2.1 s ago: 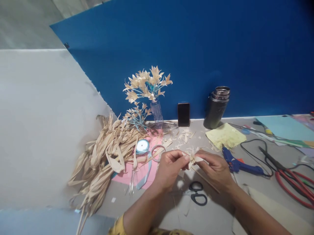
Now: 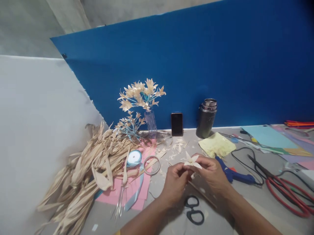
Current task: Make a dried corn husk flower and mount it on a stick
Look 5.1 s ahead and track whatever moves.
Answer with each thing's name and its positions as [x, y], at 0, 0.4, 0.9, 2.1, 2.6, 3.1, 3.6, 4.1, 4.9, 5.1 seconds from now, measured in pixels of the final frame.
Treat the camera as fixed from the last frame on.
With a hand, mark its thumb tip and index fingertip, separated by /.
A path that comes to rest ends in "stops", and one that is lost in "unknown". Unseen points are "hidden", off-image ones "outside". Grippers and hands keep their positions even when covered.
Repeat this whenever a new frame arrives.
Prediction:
corn husk flower on a thin stem: [191, 161] [188, 165] hidden [207, 142] [200, 137] [208, 130] [202, 138] [189, 144] [186, 113] [187, 113]
left hand: [193, 173]/[194, 174] [191, 166]/[191, 170] [193, 170]/[192, 173] [195, 177]/[197, 180] [193, 175]/[195, 181] [195, 175]/[193, 173] [189, 166]/[187, 162] [190, 158]/[192, 158] [190, 125]/[192, 126] [190, 126]/[193, 126]
right hand: [190, 164]/[193, 170] [189, 163]/[185, 152] [187, 165]/[181, 167] [201, 154]/[202, 157] [192, 162]/[192, 167] [196, 155]/[193, 156] [193, 156]/[188, 158] [191, 160]/[187, 165] [194, 158]/[189, 159] [193, 158]/[189, 159]

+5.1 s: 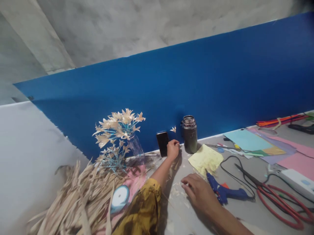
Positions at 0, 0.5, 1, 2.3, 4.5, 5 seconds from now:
left hand: [178, 144]/[180, 144] [172, 152]/[174, 152] [172, 204]/[176, 200] [172, 200]/[175, 206] [172, 201]/[178, 219] [178, 205]/[182, 211]
right hand: [185, 184]/[181, 186] [183, 190]/[180, 193] [177, 200]/[173, 205] [178, 163]/[180, 167] [171, 142]/[172, 139] [172, 152]/[174, 149]

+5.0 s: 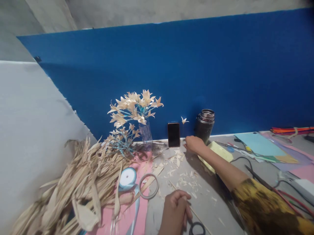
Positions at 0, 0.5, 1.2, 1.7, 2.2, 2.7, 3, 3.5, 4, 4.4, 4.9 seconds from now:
thin corn husk strip: hidden hidden hidden hidden hidden hidden [146, 155] [184, 208] [179, 216] [181, 212] [182, 211]
left hand: [189, 194]/[190, 199] [191, 207]/[193, 213] [198, 223]/[198, 234] [154, 195]/[156, 208] [145, 188]/[146, 193] [145, 164]/[148, 162] [145, 163]/[146, 166] [189, 211]/[182, 210] [176, 219]/[172, 220] [184, 218]/[179, 213] [182, 214]/[180, 217]
right hand: [182, 143]/[184, 140] [195, 191]/[199, 197] [186, 170]/[188, 171] [200, 181]/[202, 187] [195, 186]/[197, 193] [195, 186]/[197, 193] [194, 185]/[197, 192] [185, 195]/[179, 194] [181, 207]/[184, 215] [180, 209]/[181, 212] [183, 215]/[174, 199]

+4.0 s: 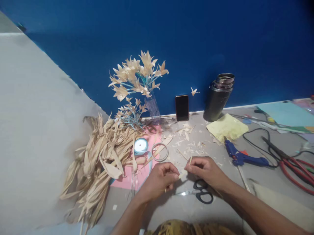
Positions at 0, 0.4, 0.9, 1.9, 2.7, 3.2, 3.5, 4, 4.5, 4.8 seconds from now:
thin corn husk strip: [184, 174] [185, 171] [187, 170] [192, 168] [186, 172] [186, 173] [194, 173] [193, 161] [188, 175] [190, 177]
left hand: [181, 175]/[177, 176] [188, 175]/[184, 171] [186, 172]/[185, 174] [170, 172]/[163, 175] [186, 170]/[184, 174] [185, 169]/[184, 173] [198, 180]/[191, 183] [156, 161]/[152, 164] [190, 164]/[189, 167] [188, 161]/[184, 164]
right hand: [185, 167]/[188, 173] [185, 169]/[185, 171] [187, 173]/[180, 162] [193, 163]/[195, 166] [187, 170]/[187, 176] [187, 170]/[187, 176] [192, 166]/[192, 170] [191, 160]/[195, 166] [185, 174]/[189, 179] [185, 172]/[184, 179]

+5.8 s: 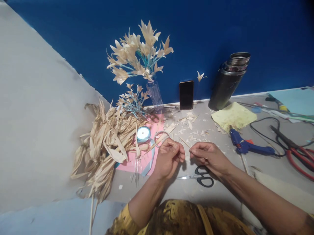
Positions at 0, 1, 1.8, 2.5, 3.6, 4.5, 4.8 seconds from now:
thin corn husk strip: [192, 153] [198, 146] [191, 144] [187, 150] [189, 153] stops
left hand: [181, 145]/[176, 152] [181, 144]/[177, 149] [185, 146]/[181, 147] [181, 145]/[177, 148] [189, 151]/[187, 152] [191, 153]/[185, 149] [192, 154]/[187, 154]
right hand: [191, 150]/[192, 155] [194, 148]/[189, 145] [200, 136]/[202, 149] [193, 151]/[193, 156] [190, 152]/[191, 158] [190, 152]/[189, 154] [190, 152]/[191, 155]

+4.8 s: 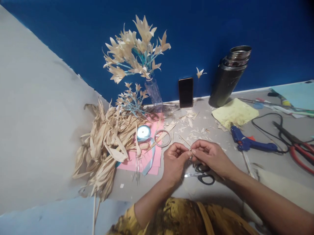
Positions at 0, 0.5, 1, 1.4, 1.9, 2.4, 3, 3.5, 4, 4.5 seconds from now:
thin corn husk strip: [191, 152] [192, 153] [188, 152] [187, 153] [185, 153] [188, 156] [187, 157] [187, 156] stops
left hand: [192, 152]/[187, 152] [189, 153]/[194, 152] [183, 145]/[183, 152] [183, 146]/[182, 153] [176, 144]/[178, 147] [186, 154]/[189, 153] [186, 157]/[183, 157] [187, 159]/[185, 162] [188, 156]/[186, 161] [181, 150]/[184, 155]
right hand: [190, 151]/[192, 153] [190, 150]/[194, 154] [190, 150]/[194, 156] [190, 148]/[186, 153] [189, 151]/[187, 155] [190, 153]/[187, 155] [192, 151]/[191, 154] [186, 159]/[184, 151] [190, 152]/[188, 155] [193, 151]/[189, 154]

